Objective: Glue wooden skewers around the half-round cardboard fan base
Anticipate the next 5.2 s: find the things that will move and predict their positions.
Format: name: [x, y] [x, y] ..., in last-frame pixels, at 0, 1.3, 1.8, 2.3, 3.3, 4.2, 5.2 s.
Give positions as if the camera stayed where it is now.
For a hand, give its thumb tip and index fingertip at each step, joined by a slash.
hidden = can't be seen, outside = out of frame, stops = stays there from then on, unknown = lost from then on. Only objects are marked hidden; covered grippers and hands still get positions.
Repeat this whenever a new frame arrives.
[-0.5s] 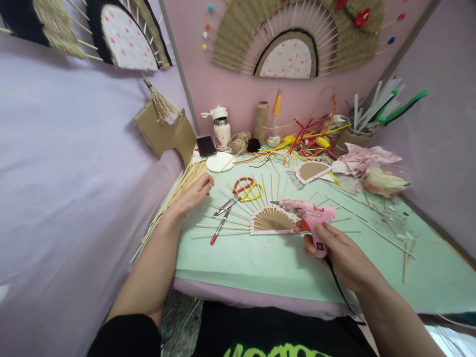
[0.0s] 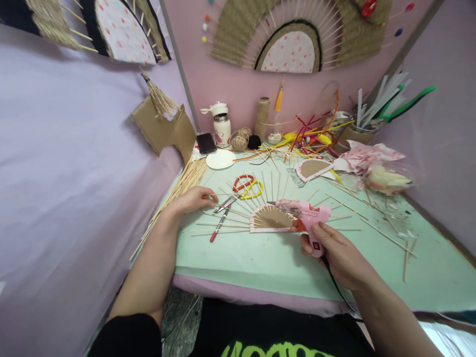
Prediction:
pink hot glue gun: [306, 216] [301, 218] [293, 219] [283, 215] [282, 216] [282, 217] [283, 220]
left hand: [217, 205]/[217, 203] [212, 207]/[211, 208] [214, 207]/[211, 208] [212, 190]/[210, 201] [212, 195]/[208, 202] stops
right hand: [308, 222]/[304, 236] [303, 222]/[290, 231] [291, 222]/[287, 236] [282, 222]/[280, 225] [282, 223]/[280, 224] stops

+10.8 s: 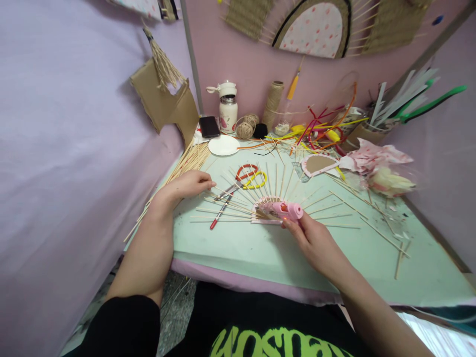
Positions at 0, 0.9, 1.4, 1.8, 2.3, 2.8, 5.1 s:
pink hot glue gun: [285, 211] [287, 211] [287, 211] [287, 211] [288, 211] [302, 211] [324, 211]
left hand: [215, 185]/[209, 190] [216, 185]/[209, 191] [218, 186]/[211, 192] [220, 186]/[212, 192] [220, 187]/[213, 193] [220, 189]/[214, 192] outside
right hand: [286, 219]/[281, 218] [287, 218]/[284, 218] [288, 219]/[284, 218] [289, 219]/[284, 217] [290, 219]/[285, 219] [303, 214]/[292, 227] [341, 213]/[300, 214]

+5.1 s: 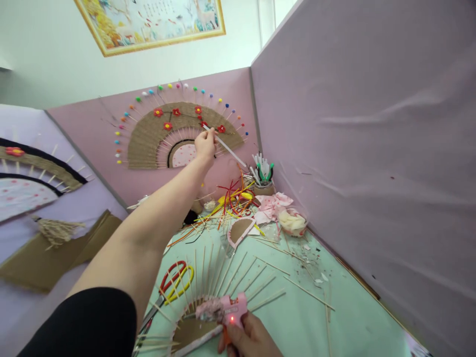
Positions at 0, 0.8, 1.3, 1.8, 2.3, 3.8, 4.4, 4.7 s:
pink hot glue gun: [229, 312] [180, 321] [181, 322] [183, 320] [184, 314] outside outside outside
long translucent glue stick: [225, 147] hidden hidden outside outside [210, 297] [197, 291] [205, 285]
right hand: [228, 318]/[218, 325] [183, 336]/[189, 337] [185, 337]/[191, 340] [187, 332]/[193, 331] [192, 335]/[189, 325] outside outside outside

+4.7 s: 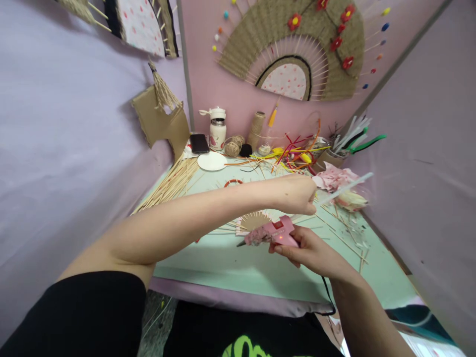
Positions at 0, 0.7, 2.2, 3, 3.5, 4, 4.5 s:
pink hot glue gun: [277, 234] [284, 221] [269, 220] [269, 219] [269, 220] stops
long translucent glue stick: [341, 191] [362, 210] [350, 207] [351, 206] [354, 206] stops
left hand: [309, 209]/[302, 214] [202, 201]/[204, 202] stops
right hand: [272, 246]/[273, 248] [275, 230]/[284, 236] [264, 229]/[268, 231] [264, 227]/[268, 230] [264, 227]/[268, 231] [265, 228]/[270, 234] [267, 230]/[272, 235]

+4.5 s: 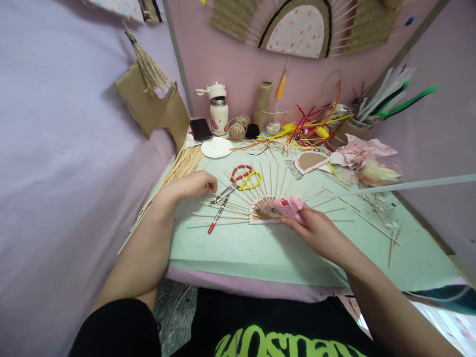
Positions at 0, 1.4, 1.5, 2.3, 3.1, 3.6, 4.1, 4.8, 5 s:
pink hot glue gun: [288, 208] [377, 221] [378, 221] [390, 226] stops
long translucent glue stick: [398, 186] [344, 251] [345, 250] [356, 240] stops
left hand: [208, 191]/[212, 194] [211, 191]/[218, 196] [211, 190]/[217, 196] [215, 190]/[217, 197] [219, 189]/[220, 196] [223, 186]/[224, 191] [204, 180]/[208, 178] [209, 184]/[210, 185] [209, 183]/[209, 185]
right hand: [282, 217]/[288, 222] [379, 223]/[385, 218] unknown

